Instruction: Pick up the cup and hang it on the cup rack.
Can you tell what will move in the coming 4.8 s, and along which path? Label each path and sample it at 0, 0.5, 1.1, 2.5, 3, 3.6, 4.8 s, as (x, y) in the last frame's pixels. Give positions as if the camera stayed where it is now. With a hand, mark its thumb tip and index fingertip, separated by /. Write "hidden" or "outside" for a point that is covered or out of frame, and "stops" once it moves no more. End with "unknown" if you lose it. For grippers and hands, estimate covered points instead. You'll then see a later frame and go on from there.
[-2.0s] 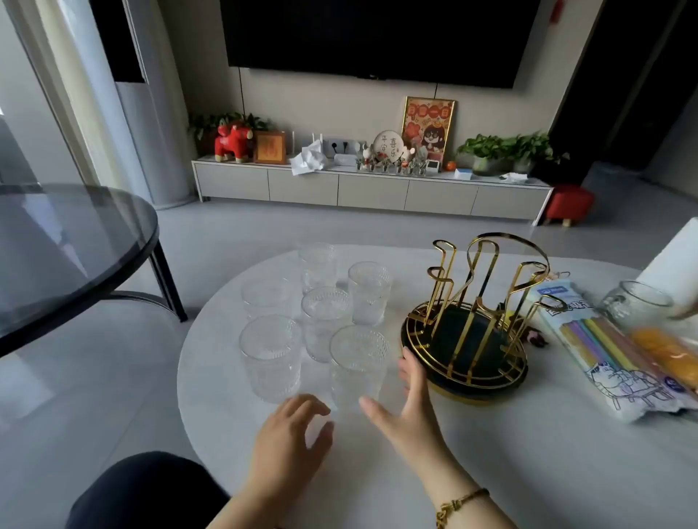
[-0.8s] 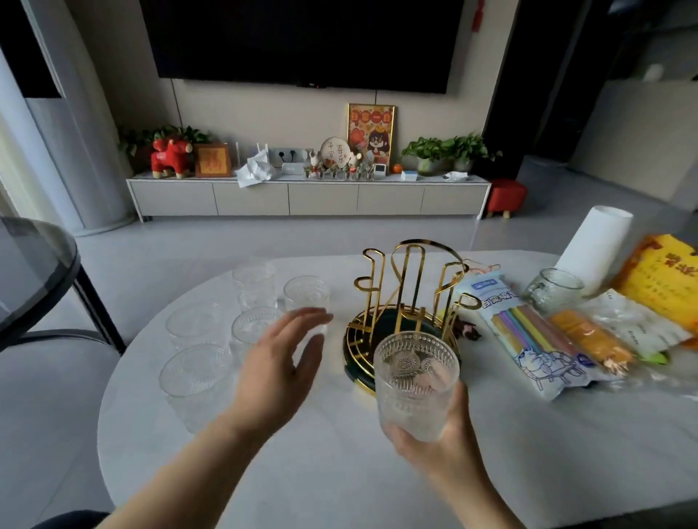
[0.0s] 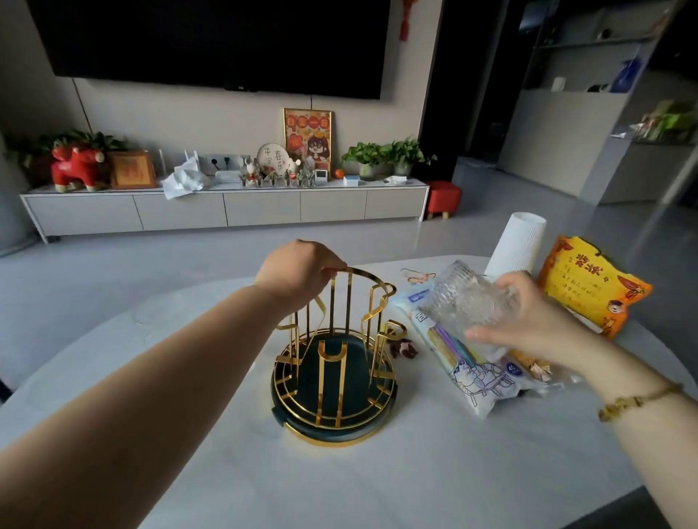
clear ribbed glass cup: (467, 305) (405, 277) (381, 305) stops
clear ribbed glass cup: (66, 481) (66, 481) (66, 481) (66, 481) (66, 481) (74, 474) (416, 421)
left hand: (334, 262)/(346, 251) (328, 263)/(346, 258) (326, 265)/(346, 261) (63, 426)/(81, 401) outside outside (328, 297)/(343, 266)
right hand: (460, 335)/(485, 287) (395, 283)/(403, 238) (372, 317)/(372, 268) (283, 368)/(280, 381) outside/(136, 446) outside/(109, 441) (389, 461)/(428, 396)

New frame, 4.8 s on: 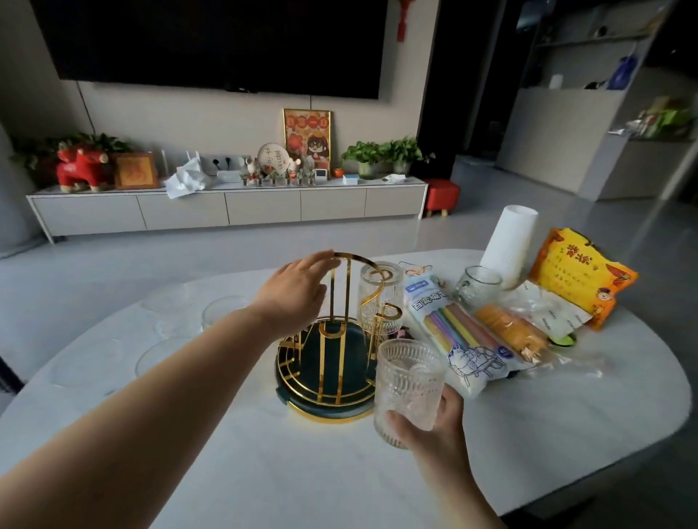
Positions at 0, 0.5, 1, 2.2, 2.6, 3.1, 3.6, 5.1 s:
clear ribbed glass cup: (408, 393) (430, 316) (386, 322) (386, 338) (393, 323) stops
clear ribbed glass cup: (164, 363) (164, 363) (164, 363) (164, 363) (164, 363) (164, 363) (168, 373) (384, 368)
left hand: (326, 281)/(340, 252) (319, 270)/(343, 240) (323, 281)/(341, 239) (333, 282)/(342, 239) (209, 347)/(214, 324) (110, 477)/(90, 442) (104, 493)/(103, 491) (310, 264)/(336, 248)
right hand: (382, 425)/(419, 371) (418, 339)/(445, 289) (378, 331)/(382, 280) (364, 334)/(382, 275) (312, 362)/(318, 359) (159, 436)/(214, 365) (149, 413)/(194, 361) (383, 423)/(405, 337)

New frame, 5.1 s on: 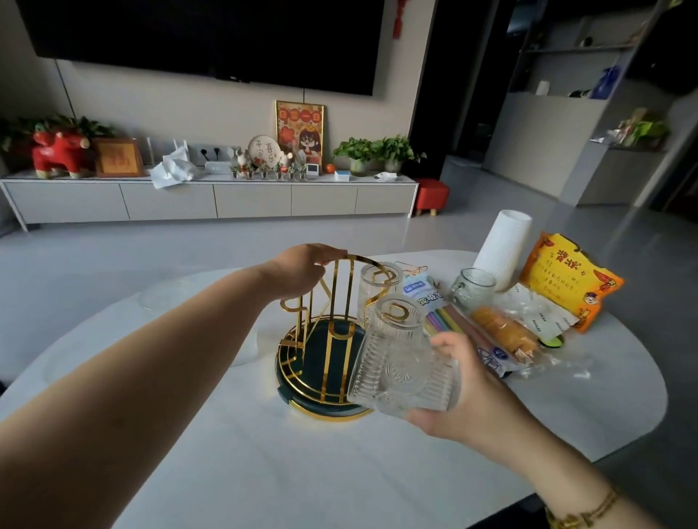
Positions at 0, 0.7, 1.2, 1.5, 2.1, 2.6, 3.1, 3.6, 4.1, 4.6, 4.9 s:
clear ribbed glass cup: (404, 373) (336, 355) (331, 363) (334, 367) stops
clear ribbed glass cup: (86, 376) (86, 376) (86, 376) (86, 376) (86, 376) (86, 376) (88, 377) (102, 346) (323, 203) (356, 215) (329, 236)
left hand: (319, 265)/(345, 249) (307, 258)/(332, 255) (303, 262)/(331, 254) (304, 263)/(333, 254) (244, 282)/(274, 266) (86, 483)/(65, 438) (34, 511)/(59, 445) (52, 516)/(66, 447) (227, 353)/(240, 320) (313, 285)/(320, 244) (311, 286)/(324, 251)
right hand: (401, 427)/(421, 343) (331, 369)/(333, 298) (320, 367)/(321, 299) (321, 370)/(319, 301) (317, 340)/(306, 311) (144, 433)/(169, 383) (63, 421)/(139, 351) (91, 390)/(143, 329) (305, 238)/(347, 185) (341, 221)/(368, 186) (320, 244)/(333, 207)

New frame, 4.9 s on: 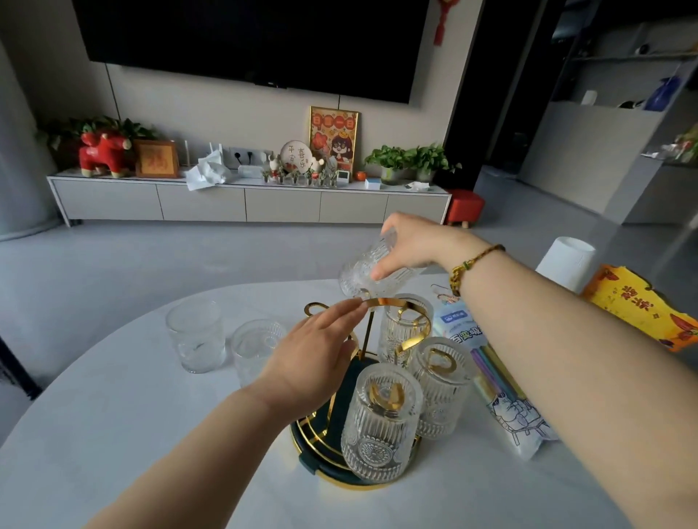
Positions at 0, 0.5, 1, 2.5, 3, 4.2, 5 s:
clear ribbed glass cup: (376, 269) (353, 303) (362, 314) stops
clear ribbed glass cup: (258, 349) (258, 349) (258, 349) (258, 349) (260, 347) (301, 267) (310, 335)
left hand: (356, 330)/(373, 290) (344, 335)/(372, 293) (341, 336)/(373, 293) (137, 503)/(160, 455) (133, 502)/(149, 491) (178, 480)/(185, 448) (173, 476)/(177, 458)
right hand: (365, 277)/(379, 234) (348, 304)/(350, 268) (354, 305)/(344, 281) (222, 421)/(275, 377) (231, 376)/(285, 348) (297, 274)/(306, 197) (303, 345)/(303, 290)

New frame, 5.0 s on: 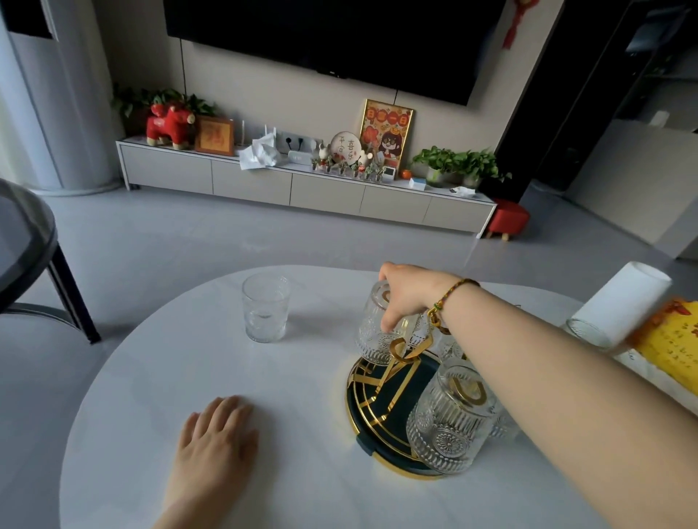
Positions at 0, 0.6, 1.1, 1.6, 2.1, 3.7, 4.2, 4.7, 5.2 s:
clear ribbed glass cup: (266, 308) (266, 308) (266, 308) (266, 308) (272, 308) (431, 346) (399, 377) (404, 381) (419, 395)
left hand: (254, 432)/(247, 417) (253, 434)/(251, 422) (234, 415)/(240, 394) (216, 421)/(223, 418) (218, 415)/(225, 410) unknown
right hand: (380, 331)/(379, 279) (376, 336)/(378, 278) (324, 303)/(317, 291) (248, 338)/(300, 308) (249, 332)/(284, 313) (431, 357)/(434, 277) (384, 382)/(394, 320) (391, 382)/(405, 316) (503, 447)/(493, 415)

